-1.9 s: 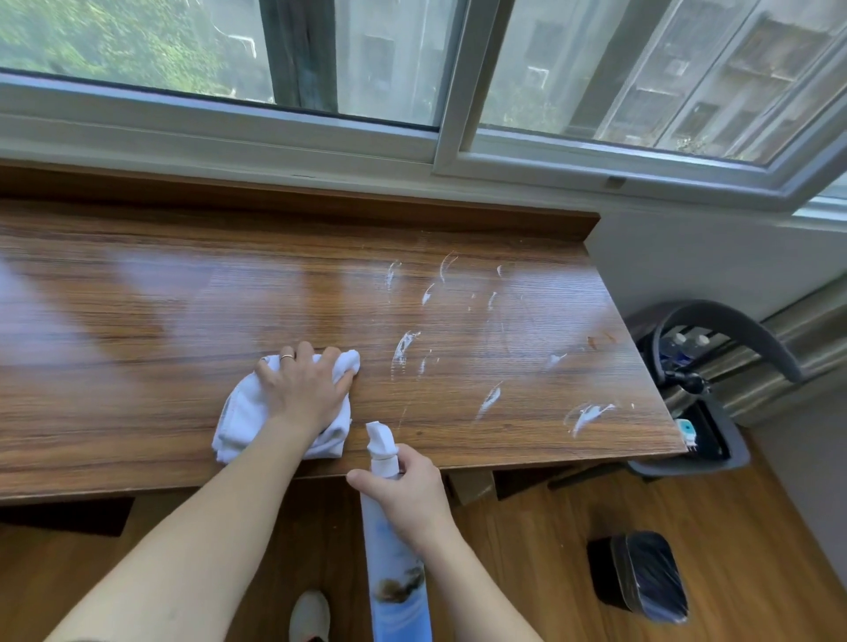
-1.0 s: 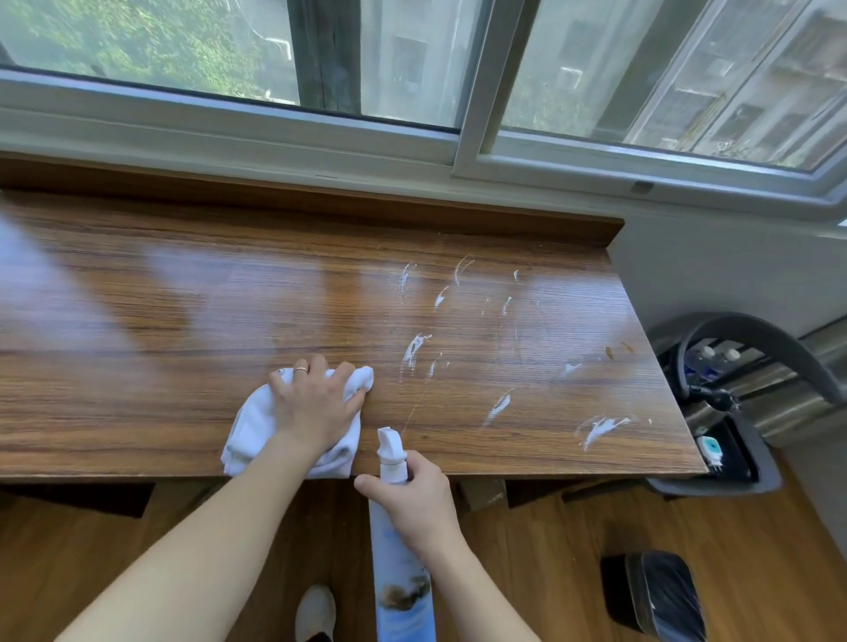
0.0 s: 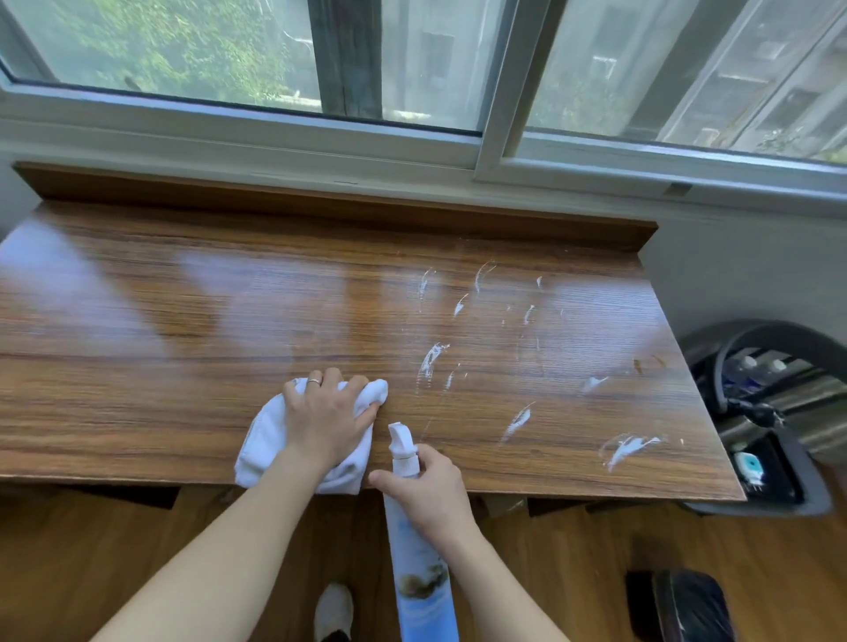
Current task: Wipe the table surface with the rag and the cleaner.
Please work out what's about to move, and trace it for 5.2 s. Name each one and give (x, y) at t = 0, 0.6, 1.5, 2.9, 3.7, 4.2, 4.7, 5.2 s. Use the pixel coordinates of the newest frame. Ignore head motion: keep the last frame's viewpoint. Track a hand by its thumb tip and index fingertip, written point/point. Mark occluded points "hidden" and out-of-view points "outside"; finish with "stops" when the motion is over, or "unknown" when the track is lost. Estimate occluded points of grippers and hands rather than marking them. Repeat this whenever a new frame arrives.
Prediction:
white rag: (307, 437) (317, 412) (322, 379) (323, 456) (377, 429) (393, 393) (396, 441) (395, 381)
white and blue spray cleaner bottle: (417, 545) (431, 564) (422, 557) (506, 556) (499, 517) (521, 536) (515, 526) (499, 487)
left hand: (368, 398)/(348, 392) (368, 381)/(347, 375) (370, 351)/(351, 348) (384, 416)/(358, 413) (436, 390)/(412, 389) (445, 364)/(422, 364) (457, 409)/(433, 402) (450, 355)/(427, 351)
right hand: (371, 471)/(390, 468) (381, 487)/(404, 487) (373, 493)/(390, 485) (458, 482)/(472, 477) (458, 451)/(465, 452) (478, 466)/(489, 463) (474, 452)/(480, 456) (463, 422)/(477, 423)

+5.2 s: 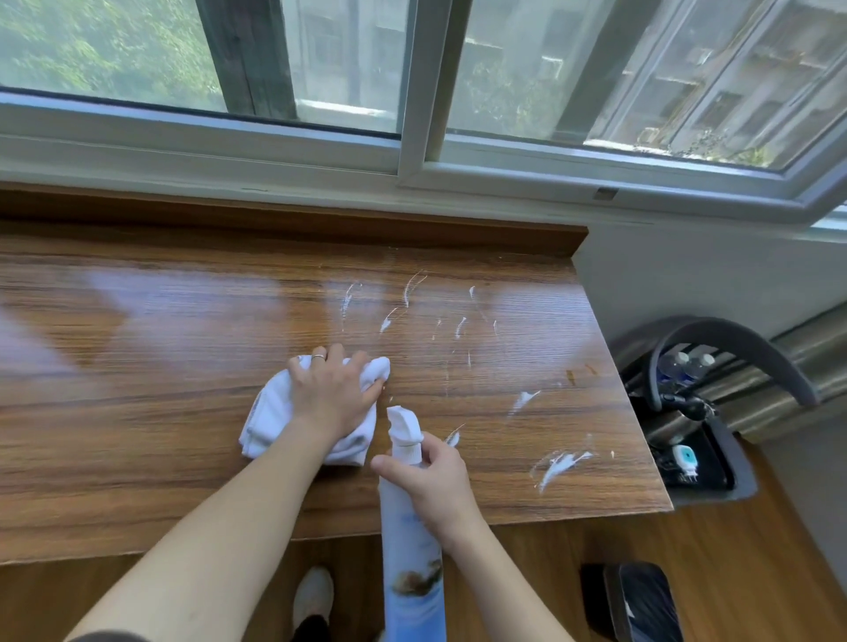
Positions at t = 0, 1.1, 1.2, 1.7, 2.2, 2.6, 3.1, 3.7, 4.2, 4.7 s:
white rag: (312, 410) (309, 418) (312, 406) (311, 431) (309, 435) (321, 376) (311, 413) (305, 436) (268, 436) (278, 436)
white and blue spray cleaner bottle: (412, 535) (403, 506) (404, 503) (441, 484) (459, 469) (441, 478) (462, 480) (444, 482) (427, 488) (425, 486)
left hand: (374, 378)/(349, 374) (373, 394)/(340, 385) (373, 385)/(340, 379) (373, 414)/(352, 386) (372, 410)/(338, 399) (376, 351)/(350, 343) (370, 389)/(337, 379) (360, 407)/(329, 405) (323, 406)/(288, 404) (336, 401)/(305, 401)
right hand: (373, 462)/(390, 462) (365, 431)/(376, 433) (366, 425)/(377, 427) (387, 410)/(407, 414) (396, 406)/(423, 406) (383, 411)/(403, 407) (403, 415)/(427, 414) (388, 414)/(414, 420) (372, 420)/(399, 426) (377, 416)/(400, 418)

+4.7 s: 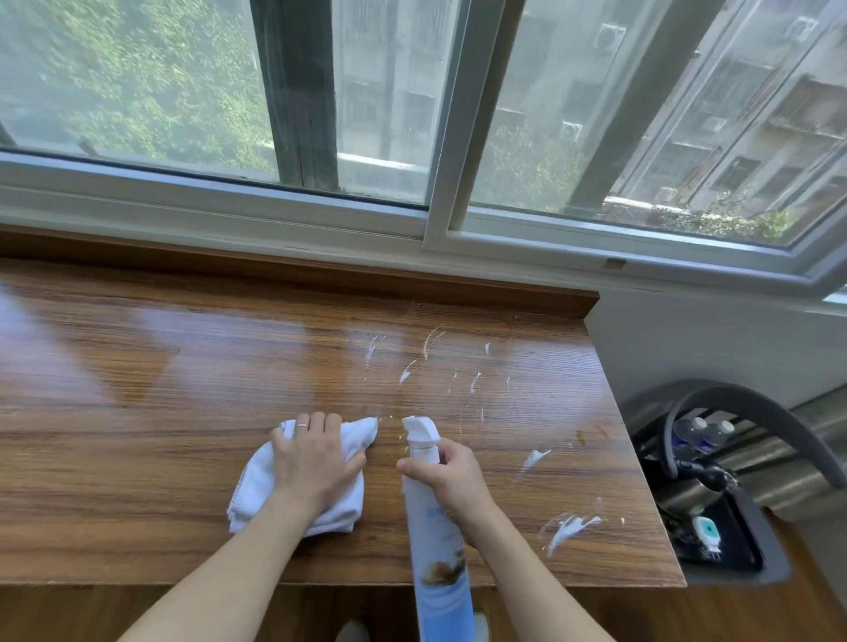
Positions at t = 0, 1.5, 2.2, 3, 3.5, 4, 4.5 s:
white rag: (299, 478) (340, 456) (338, 474) (340, 421) (331, 445) (332, 444) (336, 385)
white and blue spray cleaner bottle: (435, 539) (445, 492) (448, 498) (446, 481) (427, 434) (431, 425) (440, 406)
left hand: (355, 448)/(326, 445) (395, 427)/(368, 425) (392, 449)/(367, 444) (385, 405)/(364, 394) (391, 424)/(363, 416) (391, 421)/(364, 417) (383, 363)/(359, 360)
right hand: (394, 467)/(415, 470) (404, 424)/(415, 431) (407, 427)/(429, 433) (406, 414)/(423, 421) (384, 368)/(399, 378) (390, 364)/(404, 374) (398, 356)/(409, 362)

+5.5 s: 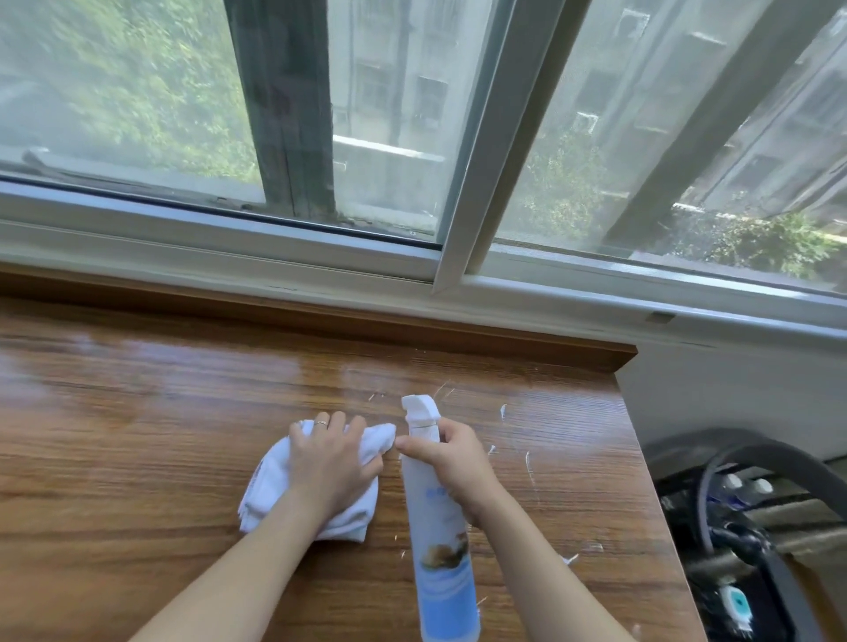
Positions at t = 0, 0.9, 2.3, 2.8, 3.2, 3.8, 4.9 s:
white rag: (312, 482) (315, 475) (323, 457) (356, 384) (349, 433) (346, 469) (350, 459)
white and blue spray cleaner bottle: (437, 522) (439, 524) (447, 488) (488, 526) (525, 533) (534, 532) (497, 512)
left hand: (372, 455)/(345, 447) (372, 448)/(351, 439) (380, 430)/(364, 422) (402, 361)/(385, 350) (398, 413)/(374, 411) (396, 434)/(371, 433) (403, 425)/(379, 420)
right hand: (392, 443)/(414, 454) (394, 438)/(415, 449) (407, 412)/(425, 423) (449, 449)/(468, 461) (481, 448)/(499, 460) (481, 457)/(496, 463) (457, 436)/(470, 443)

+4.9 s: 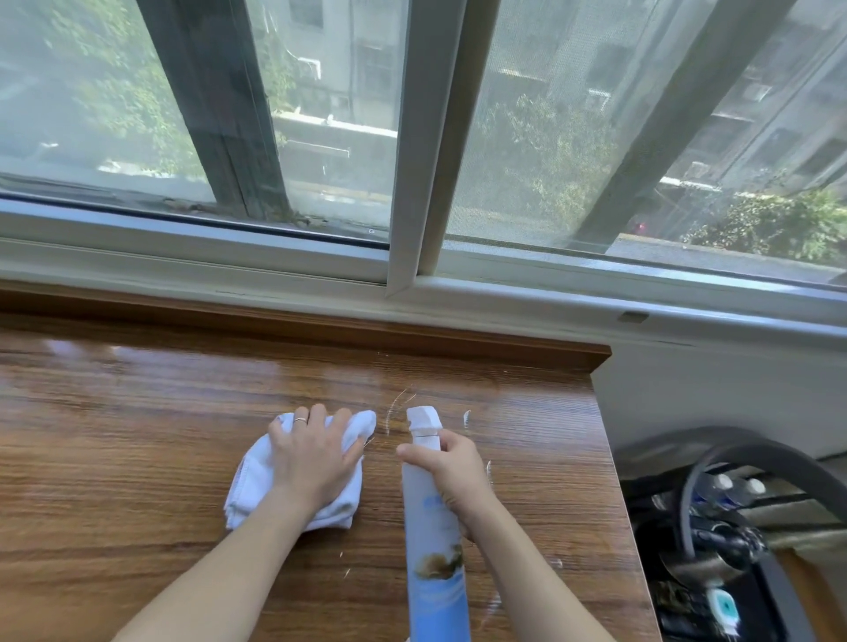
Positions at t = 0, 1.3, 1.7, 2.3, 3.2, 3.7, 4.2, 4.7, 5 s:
white rag: (298, 471) (331, 454) (346, 397) (338, 461) (343, 466) (356, 418) (351, 433) (334, 480) (350, 416)
white and blue spray cleaner bottle: (433, 535) (438, 515) (452, 534) (446, 523) (461, 528) (458, 519) (468, 545) (431, 528) (432, 536)
left hand: (355, 435)/(332, 429) (387, 423)/(365, 419) (397, 373)/(380, 363) (401, 431)/(375, 423) (398, 441)/(380, 433) (403, 392)/(387, 388) (398, 414)/(383, 410) (382, 447)/(377, 442) (391, 390)/(377, 390)
right hand: (394, 453)/(412, 459) (397, 436)/(414, 446) (408, 456)/(428, 465) (404, 443)/(416, 453) (419, 444)/(435, 456) (422, 441)/(444, 455) (427, 460)/(441, 470) (392, 447)/(405, 454) (396, 456)/(416, 467)

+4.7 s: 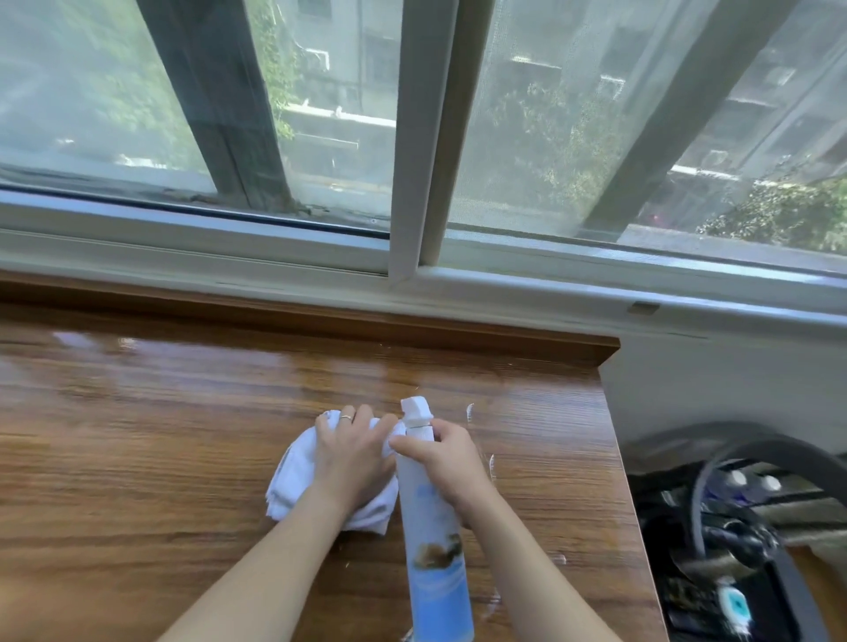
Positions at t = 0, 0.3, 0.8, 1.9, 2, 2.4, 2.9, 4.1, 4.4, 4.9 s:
white rag: (335, 473) (351, 409) (352, 399) (237, 578) (237, 577) (242, 565) (263, 590) outside (279, 589) (270, 621)
white and blue spray cleaner bottle: (430, 523) (431, 531) (424, 575) outside outside outside outside outside outside outside
left hand: (383, 440)/(379, 435) (393, 383)/(379, 383) (396, 388)/(378, 387) (306, 538)/(281, 527) (305, 541)/(281, 528) (302, 534)/(278, 529) (324, 568)/(299, 551) (339, 625)/(312, 608) (350, 555)/(324, 542) (340, 588)/(317, 580)
right hand: (391, 440)/(405, 447) (395, 450)/(416, 460) (398, 477)/(415, 486) outside outside outside outside outside outside outside

